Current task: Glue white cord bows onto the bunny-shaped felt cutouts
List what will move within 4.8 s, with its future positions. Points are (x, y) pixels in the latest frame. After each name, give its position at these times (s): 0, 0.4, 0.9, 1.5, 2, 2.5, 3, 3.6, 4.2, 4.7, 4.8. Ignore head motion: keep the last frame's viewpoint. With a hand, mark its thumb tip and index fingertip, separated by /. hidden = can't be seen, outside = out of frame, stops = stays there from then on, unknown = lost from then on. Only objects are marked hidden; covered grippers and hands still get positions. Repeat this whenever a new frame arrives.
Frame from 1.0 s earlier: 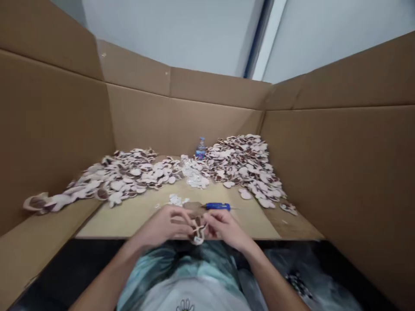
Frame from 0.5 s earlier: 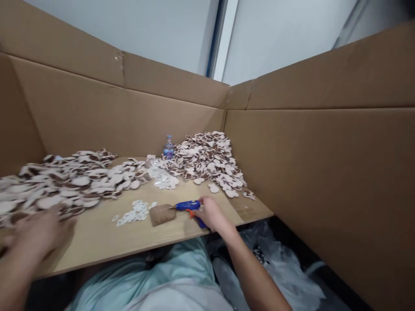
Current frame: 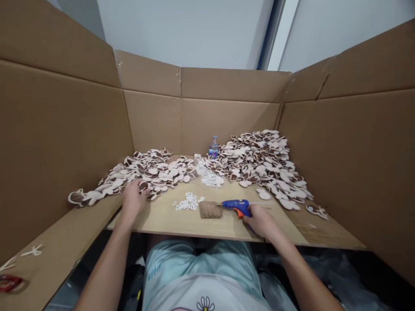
blue hot glue gun: (239, 206) (245, 190) (237, 197) (237, 196) (237, 195) (238, 195) (240, 193) (238, 209) hidden hidden hidden
brown felt bunny cutout with bow: hidden (175, 193) (192, 200) (199, 198) (198, 197) (198, 197) (197, 197) (182, 191) (178, 191) stops
right hand: (245, 216)/(248, 219) (246, 203)/(245, 201) (236, 211)/(239, 210) (236, 211)/(240, 213) (238, 209)/(240, 210) (239, 209)/(241, 210) (242, 206)/(246, 209) (239, 211)/(247, 217) (195, 200)/(195, 199) (194, 198)/(193, 199) (197, 195)/(193, 196)

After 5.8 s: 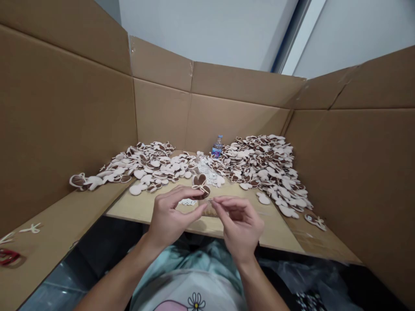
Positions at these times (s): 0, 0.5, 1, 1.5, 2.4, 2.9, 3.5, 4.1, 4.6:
blue hot glue gun: (227, 206) (227, 206) (227, 206) (227, 206) (227, 206) (227, 206) (227, 206) (238, 210) (243, 197)
brown felt bunny cutout with bow: (201, 187) (202, 188) (202, 191) (205, 194) (217, 203) (215, 215) (213, 239) hidden hidden
brown felt bunny cutout with bow: hidden hidden hidden hidden hidden hidden hidden (155, 185) (170, 181)
small white label: (211, 200) (210, 200) (209, 202) (209, 208) (218, 215) (216, 231) (214, 251) hidden hidden
left hand: (204, 204)/(205, 196) (204, 204)/(204, 200) (203, 204)/(203, 204) (206, 207)/(205, 204) (213, 212)/(218, 211) (221, 233)/(212, 225) (205, 241)/(204, 237) (157, 190)/(157, 184) (178, 183)/(180, 179)
right hand: (216, 203)/(222, 205) (214, 205)/(221, 207) (214, 206)/(222, 208) (210, 210)/(222, 204) (221, 220)/(224, 193) (223, 219)/(218, 216) (218, 221)/(219, 237) (241, 222)/(242, 223) (243, 208)/(244, 210)

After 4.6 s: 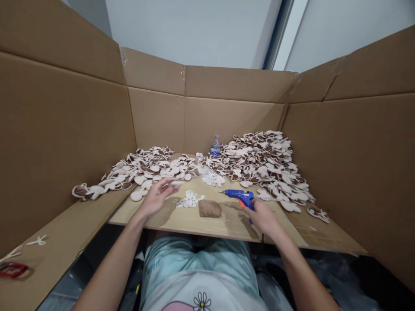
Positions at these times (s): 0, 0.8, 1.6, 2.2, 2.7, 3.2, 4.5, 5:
blue hot glue gun: (242, 196) (236, 193) (232, 195) (235, 194) (236, 194) (238, 193) (236, 208) (231, 206)
brown felt bunny cutout with bow: (169, 186) (192, 196) (197, 194) (197, 194) (197, 194) (197, 194) (197, 198) (207, 211)
left hand: (177, 186)/(179, 182) (199, 201)/(198, 198) (200, 197)/(203, 189) (201, 196)/(202, 187) (201, 195)/(201, 187) (200, 195)/(200, 187) (198, 198)/(200, 189) (208, 210)/(211, 201)
right hand: (243, 207)/(245, 209) (233, 202)/(238, 201) (229, 207)/(233, 208) (233, 206)/(236, 209) (235, 206)/(240, 212) (237, 205)/(240, 209) (234, 208)/(242, 212) (224, 223)/(224, 224)

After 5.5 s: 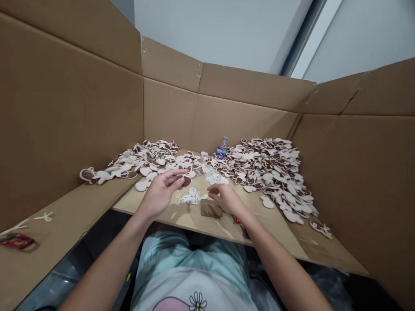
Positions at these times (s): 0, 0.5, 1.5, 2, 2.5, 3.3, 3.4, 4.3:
brown felt bunny cutout with bow: (182, 180) (182, 177) (187, 181) (188, 180) (187, 182) (217, 196) (218, 196) (222, 200)
small white label: hidden hidden hidden hidden (199, 182) (224, 211) stops
left hand: (187, 179)/(189, 172) (182, 177)/(186, 170) (187, 181)/(191, 174) (188, 181)/(192, 174) (188, 181)/(191, 175) (214, 204)/(223, 203) (216, 206)/(224, 204) (223, 213)/(227, 209)
right hand: (212, 194)/(207, 192) (190, 190)/(190, 187) (191, 191)/(192, 190) unknown

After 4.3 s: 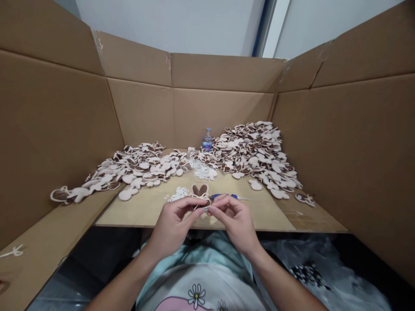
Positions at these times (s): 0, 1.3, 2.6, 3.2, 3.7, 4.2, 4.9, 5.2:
blue hot glue gun: (227, 197) (227, 197) (231, 192) (231, 187) (231, 187) (230, 186) (229, 185) (236, 181)
brown felt bunny cutout with bow: (201, 197) (205, 216) hidden hidden hidden hidden hidden hidden
brown felt bunny cutout with bow: hidden hidden (150, 183) (153, 182) (154, 182) (158, 179) (179, 189) (186, 187)
small white label: (206, 209) (205, 226) hidden hidden hidden hidden hidden hidden
left hand: (204, 209)/(208, 204) (208, 237)/(211, 224) (151, 186)/(154, 182) (156, 186)/(155, 190) (158, 185)/(160, 183) (160, 179)/(161, 180) (182, 194)/(182, 193) (189, 191)/(191, 191)
right hand: (210, 209)/(214, 211) (209, 209)/(211, 215) (233, 204)/(237, 207) (231, 195)/(236, 201) (231, 196)/(235, 201) unknown

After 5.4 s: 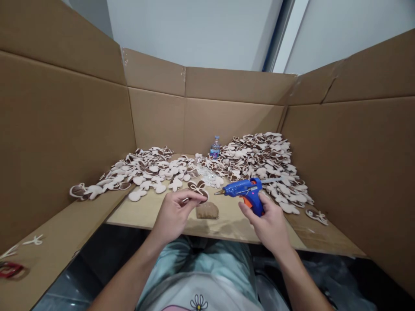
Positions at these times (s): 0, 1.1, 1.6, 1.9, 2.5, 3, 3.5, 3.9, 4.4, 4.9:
blue hot glue gun: (247, 189) (244, 194) (244, 194) (245, 194) (246, 193) (242, 191) (234, 209) stops
brown felt bunny cutout with bow: (198, 192) (201, 195) (200, 195) (200, 195) (199, 194) (194, 190) (185, 186) (184, 188) (179, 185) (179, 186)
left hand: (201, 198)/(207, 199) (204, 201)/(211, 194) (204, 200)/(210, 194) (203, 200)/(210, 194) (202, 200)/(209, 193) (196, 194)/(201, 189) (188, 188)/(191, 183) (186, 188)/(190, 184) (181, 186)/(186, 181) (181, 186)/(185, 181)
right hand: (241, 202)/(247, 207) (242, 207)/(248, 213) (242, 207)/(247, 212) (243, 206)/(249, 213) (245, 205)/(249, 209) (243, 203)/(245, 207) (236, 213)/(239, 221) (236, 211)/(242, 219) (189, 198)/(193, 199) (186, 199)/(190, 198)

